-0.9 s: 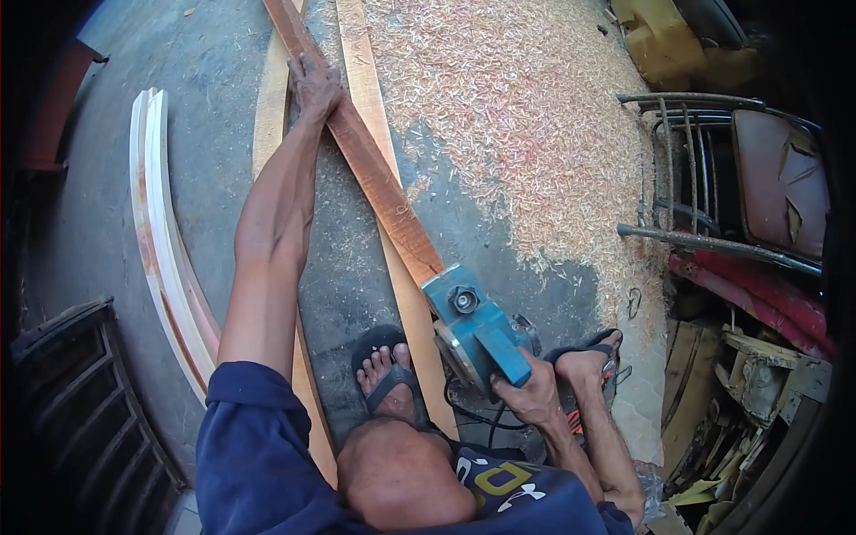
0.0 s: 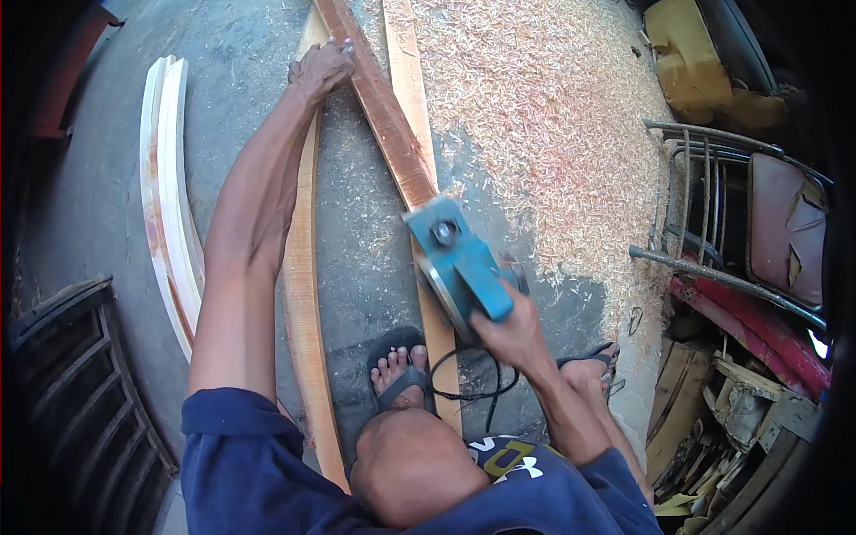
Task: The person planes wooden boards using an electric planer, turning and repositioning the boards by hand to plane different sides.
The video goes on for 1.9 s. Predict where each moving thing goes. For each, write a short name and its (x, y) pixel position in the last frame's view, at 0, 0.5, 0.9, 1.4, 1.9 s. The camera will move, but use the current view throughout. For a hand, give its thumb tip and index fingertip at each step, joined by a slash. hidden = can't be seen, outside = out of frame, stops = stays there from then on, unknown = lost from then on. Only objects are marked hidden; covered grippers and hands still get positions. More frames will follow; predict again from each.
teal electric planer: (457, 265) (434, 201) (454, 238) (427, 169) (485, 312)
reddish-brown wooden board: (385, 118) (383, 104) (387, 111) (386, 90) (399, 129)
right hand: (476, 311)/(482, 294) (448, 226)/(455, 219) (467, 274)/(471, 257) (443, 186)/(451, 181) (497, 356)/(504, 339)

